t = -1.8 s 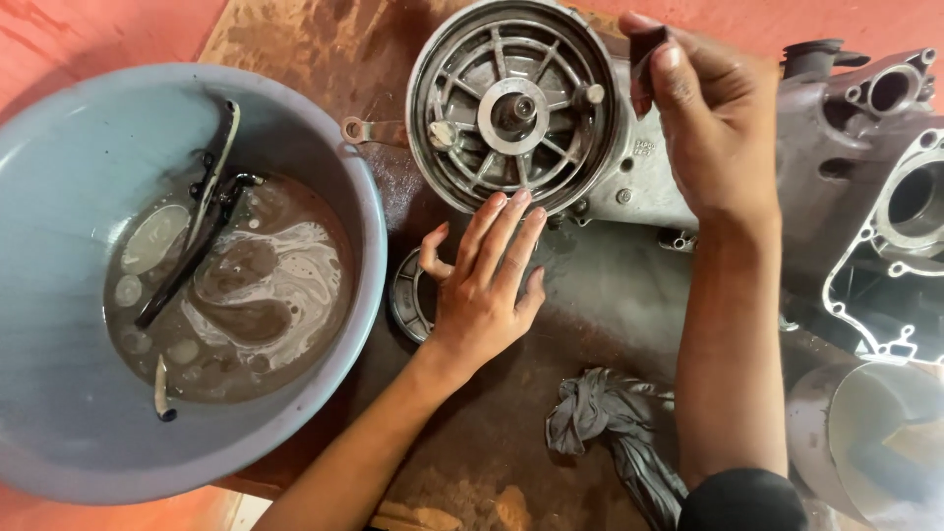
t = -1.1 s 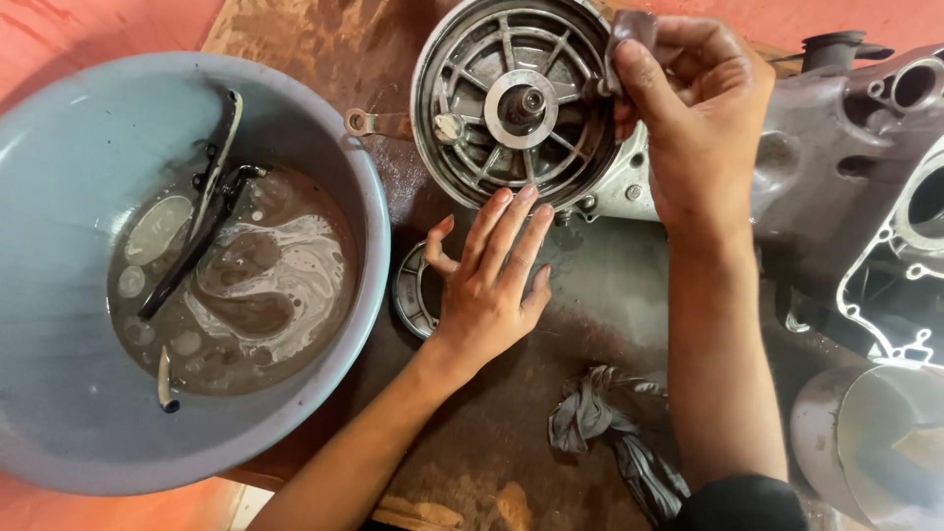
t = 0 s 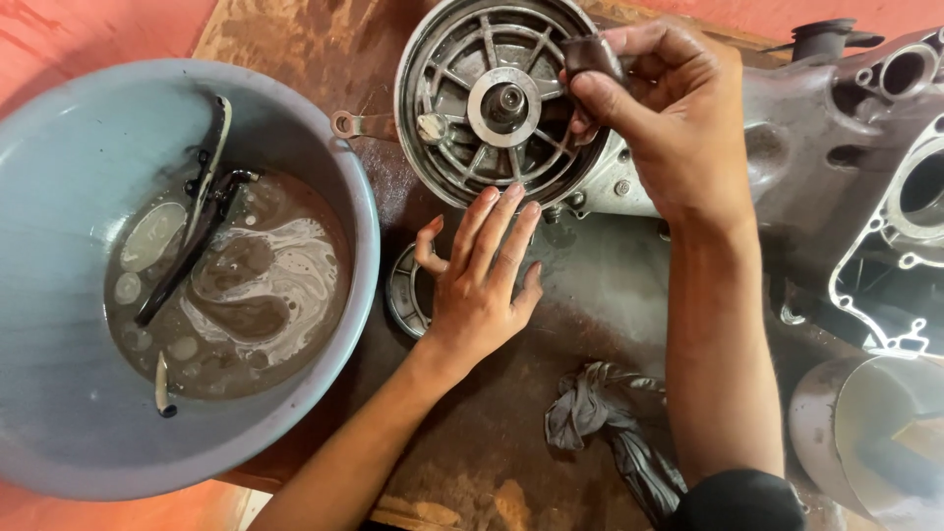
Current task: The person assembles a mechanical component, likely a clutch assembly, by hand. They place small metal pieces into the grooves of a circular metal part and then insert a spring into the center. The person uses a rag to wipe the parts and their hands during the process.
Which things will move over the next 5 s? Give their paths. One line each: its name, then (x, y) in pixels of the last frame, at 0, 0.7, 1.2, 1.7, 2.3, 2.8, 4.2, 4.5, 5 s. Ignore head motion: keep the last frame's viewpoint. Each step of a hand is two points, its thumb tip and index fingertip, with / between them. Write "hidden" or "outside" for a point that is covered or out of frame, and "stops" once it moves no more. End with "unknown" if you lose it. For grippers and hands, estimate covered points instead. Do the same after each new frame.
small folded piece of dark sandpaper: (593, 63) (600, 65) (704, 60) (608, 94) (591, 95) (681, 37) (624, 61) (607, 93) (641, 46)
right hand: (586, 71)/(595, 52) (589, 75)/(594, 59) (703, 61)/(718, 32) (592, 101)/(620, 89) (595, 105)/(614, 86) (680, 78)/(692, 59) (631, 80)/(627, 40) (608, 103)/(611, 90) (646, 58)/(639, 52)

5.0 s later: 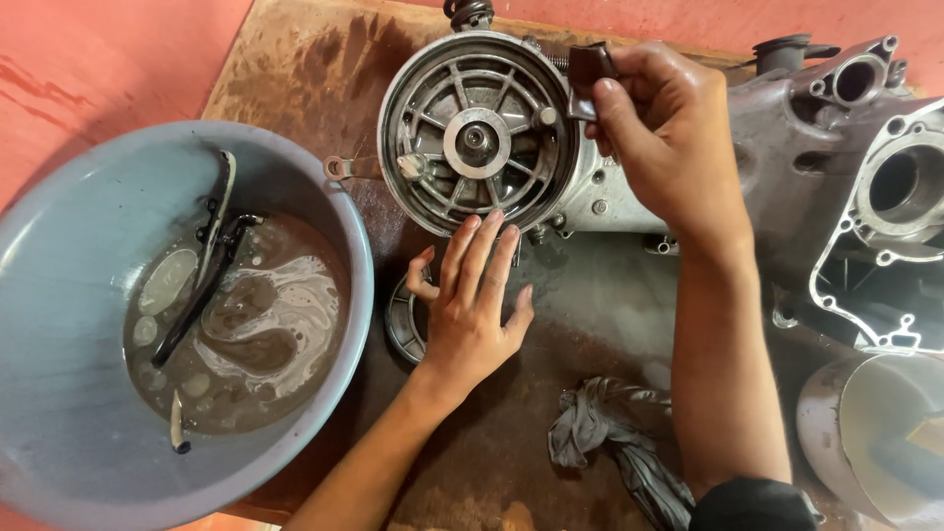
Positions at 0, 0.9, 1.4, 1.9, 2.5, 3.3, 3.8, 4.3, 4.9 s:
small folded piece of dark sandpaper: (588, 77) (558, 108) (578, 128) (601, 94) (560, 112) (533, 142) (557, 146) (590, 158) (533, 203)
right hand: (594, 87)/(588, 81) (572, 107)/(571, 100) (585, 123)/(578, 120) (605, 100)/(608, 92) (573, 117)/(588, 120) (545, 156)/(547, 131) (574, 153)/(566, 138) (601, 139)/(600, 123) (579, 210)/(545, 185)

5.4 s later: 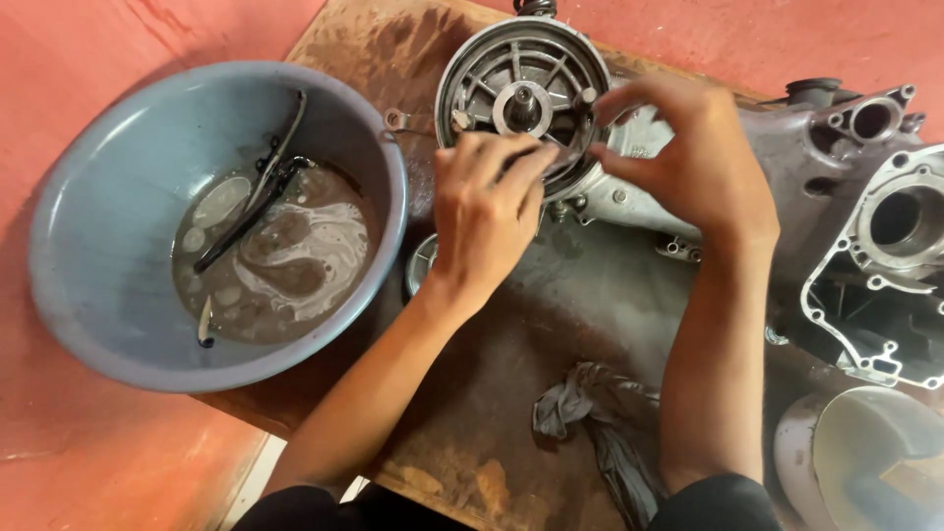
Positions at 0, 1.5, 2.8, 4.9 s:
small folded piece of dark sandpaper: (552, 156) (553, 168) (556, 136) (516, 29)
left hand: (539, 180)/(549, 147) (538, 195)/(558, 158) (564, 163)/(558, 136) (497, 39)/(493, 18)
right hand: (600, 151)/(604, 115) (625, 103)/(620, 77) (622, 104)/(613, 85) (624, 111)/(611, 99)

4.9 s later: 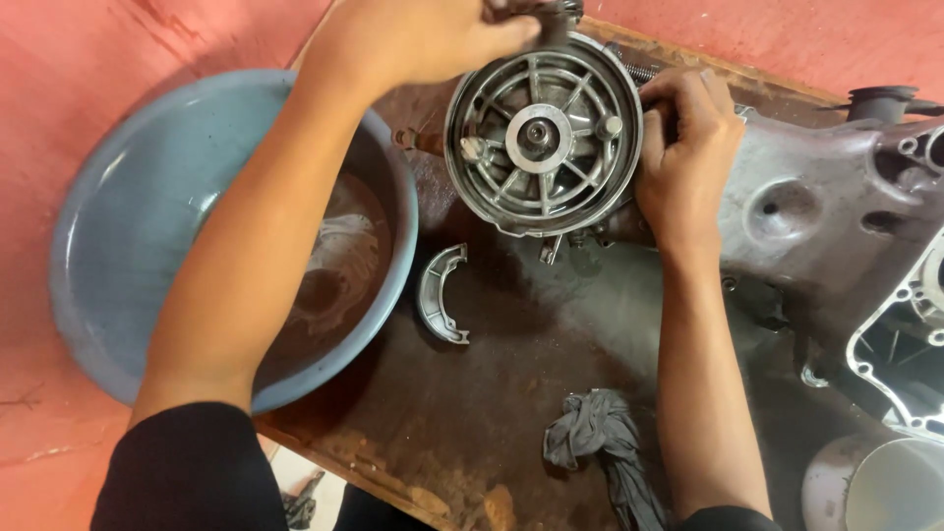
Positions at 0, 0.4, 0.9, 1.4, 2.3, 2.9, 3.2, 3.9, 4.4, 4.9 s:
small folded piece of dark sandpaper: (546, 24) (568, 27) (474, 63) (460, 112) (501, 67) (528, 38) (529, 60) (481, 75) (482, 57) (486, 50)
left hand: (523, 36)/(519, 10) (568, 37)/(565, 14) (480, 73)/(479, 59) (449, 98)/(452, 94) (496, 72)/(504, 59) (536, 48)/(538, 26) (520, 78)/(525, 67) (488, 79)/(497, 43) (500, 67)/(502, 44) (492, 69)/(506, 42)

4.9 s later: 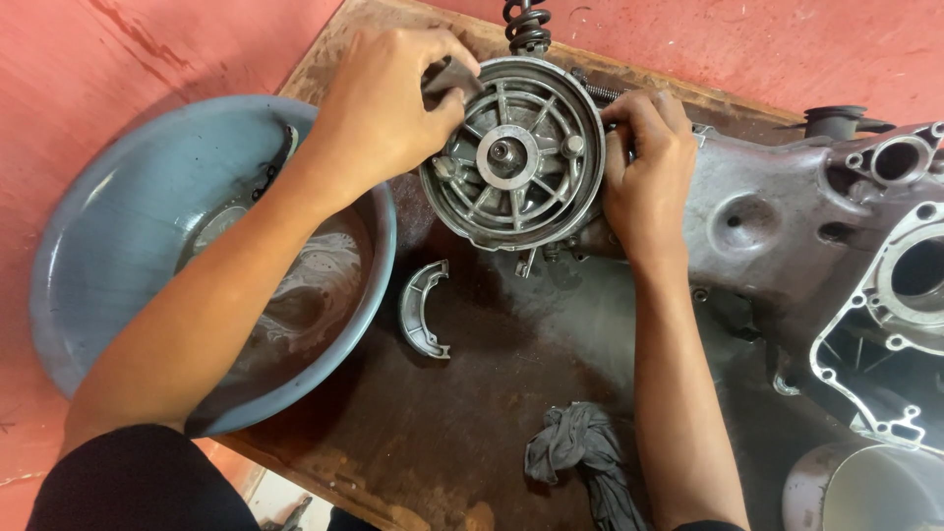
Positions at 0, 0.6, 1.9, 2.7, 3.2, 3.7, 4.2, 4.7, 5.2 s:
small folded piece of dark sandpaper: (451, 78) (458, 103) (475, 91) (472, 96) (467, 90) (464, 101) (466, 106) (458, 102) (468, 42)
left hand: (458, 96)/(470, 71) (467, 108)/(474, 95) (479, 95)/(478, 80) (467, 89)/(464, 85) (465, 103)/(469, 89) (465, 103)/(456, 95) (465, 115)/(464, 108) (459, 99)/(465, 92) (482, 70)/(476, 53)

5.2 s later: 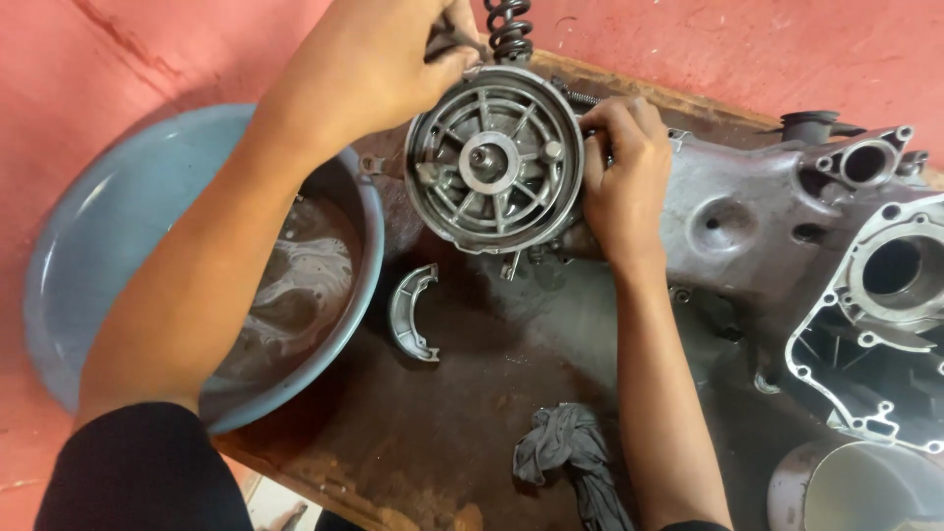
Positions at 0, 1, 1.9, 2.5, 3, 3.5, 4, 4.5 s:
small folded piece of dark sandpaper: (454, 41) (507, 98) (513, 100) (503, 77) (542, 128) (541, 120) (536, 121) (517, 108)
left hand: (469, 68)/(462, 53) (492, 102)/(505, 91) (501, 95)/(511, 89) (528, 103)/(524, 79) (523, 125)/(548, 123) (522, 120)/(558, 129) (521, 119)/(550, 128) (526, 138)/(545, 131)

